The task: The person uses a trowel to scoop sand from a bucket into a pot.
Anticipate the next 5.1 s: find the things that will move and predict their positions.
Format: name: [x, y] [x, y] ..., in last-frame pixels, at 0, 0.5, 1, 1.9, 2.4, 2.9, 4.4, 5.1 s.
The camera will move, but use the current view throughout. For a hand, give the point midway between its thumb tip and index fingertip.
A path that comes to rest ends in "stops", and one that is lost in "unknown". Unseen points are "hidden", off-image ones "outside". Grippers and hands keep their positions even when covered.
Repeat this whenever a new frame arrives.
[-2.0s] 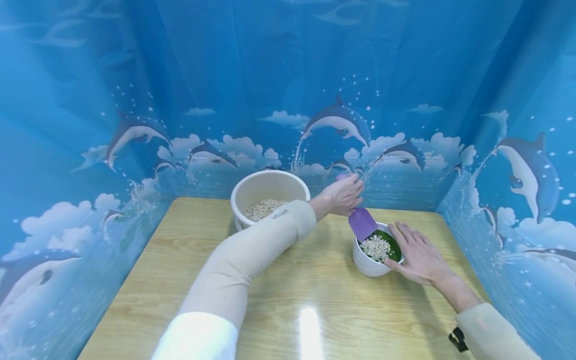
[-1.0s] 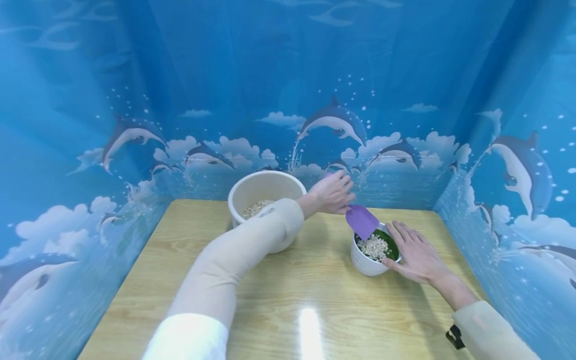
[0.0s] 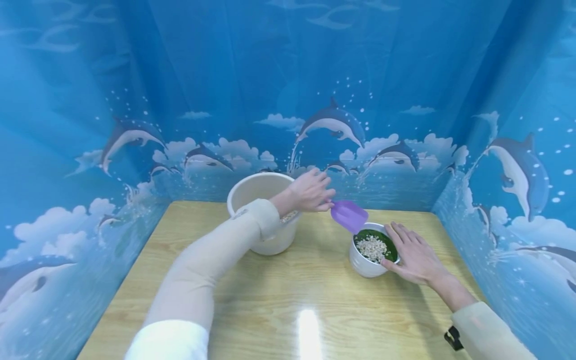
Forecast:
purple plastic trowel: [347, 214] [337, 209] [323, 205] [298, 201] [283, 198] [273, 198] [262, 202] [269, 202]
left hand: [330, 200] [321, 197] [305, 194] [282, 191] [266, 187] [255, 189] [251, 189] [261, 187]
right hand: [383, 243] [383, 243] [375, 238] [353, 230] [336, 228] [323, 221] [294, 201] [293, 199]

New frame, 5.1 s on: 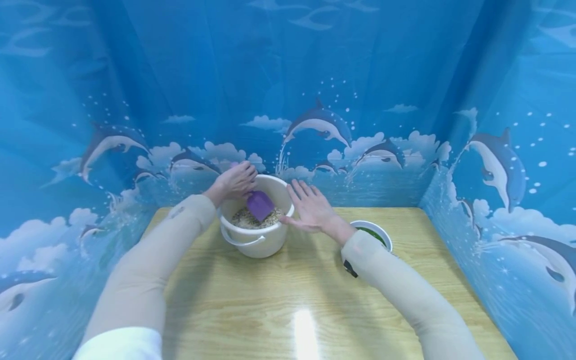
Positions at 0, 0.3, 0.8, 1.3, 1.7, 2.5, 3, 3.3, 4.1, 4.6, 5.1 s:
purple plastic trowel: [258, 204] [259, 202] [261, 202] [261, 203] [262, 204] [264, 206] [266, 208] [265, 209] [265, 210] [266, 213] [266, 216]
left hand: [250, 189] [251, 188] [251, 188] [253, 189] [254, 190] [256, 193] [258, 197] [258, 198] [257, 201] [260, 204] [260, 207]

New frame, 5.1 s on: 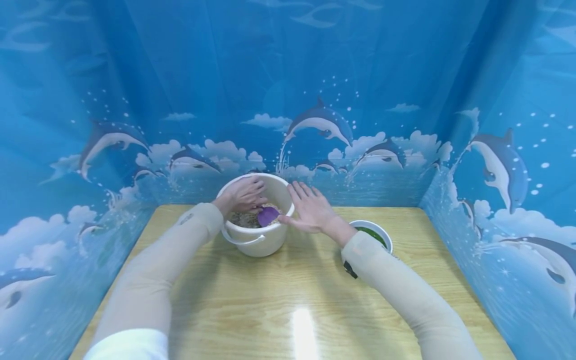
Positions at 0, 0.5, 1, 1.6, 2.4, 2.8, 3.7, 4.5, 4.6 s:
purple plastic trowel: [266, 215] [265, 216] [265, 216] [264, 216] [264, 214] [262, 210] [258, 202] stops
left hand: [260, 206] [259, 209] [258, 210] [258, 208] [255, 206] [251, 201] [244, 195] stops

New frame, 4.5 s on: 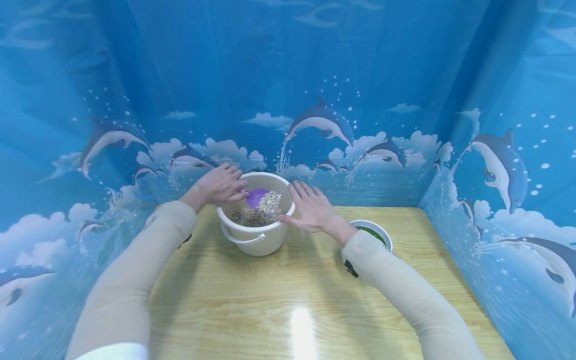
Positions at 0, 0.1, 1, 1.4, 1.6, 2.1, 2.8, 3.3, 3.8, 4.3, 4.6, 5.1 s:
purple plastic trowel: [257, 199] [258, 198] [267, 198] [271, 198] [275, 198] [282, 200] [295, 203] [310, 207] [317, 211] [326, 213] [333, 216] [346, 221]
left hand: [243, 192] [243, 192] [252, 192] [257, 191] [260, 191] [266, 193] [284, 195] [297, 199] [304, 204] [312, 206] [319, 207] [332, 212]
right hand: [283, 199] [284, 199] [292, 201] [304, 207] unknown

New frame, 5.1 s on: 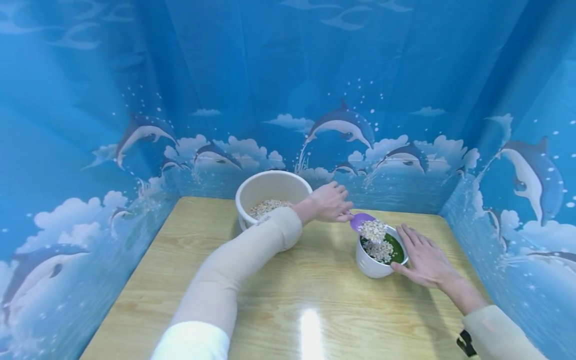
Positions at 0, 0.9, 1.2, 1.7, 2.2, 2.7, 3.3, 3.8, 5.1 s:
purple plastic trowel: [363, 223] [374, 234] [375, 234] [377, 235] [377, 234] [379, 234] [379, 231] [376, 229] [366, 225]
left hand: [349, 214] [360, 223] [362, 225] [364, 226] [365, 225] [367, 224] [367, 221] [364, 219] [352, 212]

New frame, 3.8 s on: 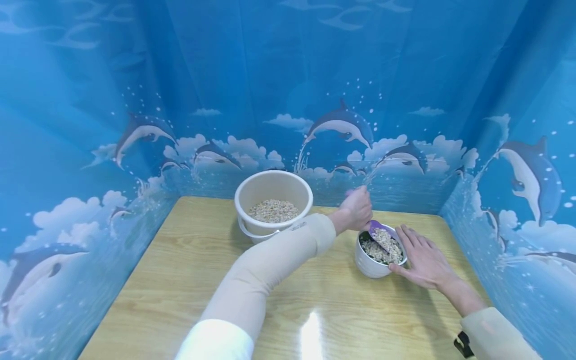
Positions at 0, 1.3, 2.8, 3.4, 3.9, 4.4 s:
purple plastic trowel: [375, 229] [365, 225] [365, 226] [354, 221] [338, 210] [318, 203]
left hand: [363, 219] [351, 213] [352, 210] [339, 204] [323, 195] [300, 189]

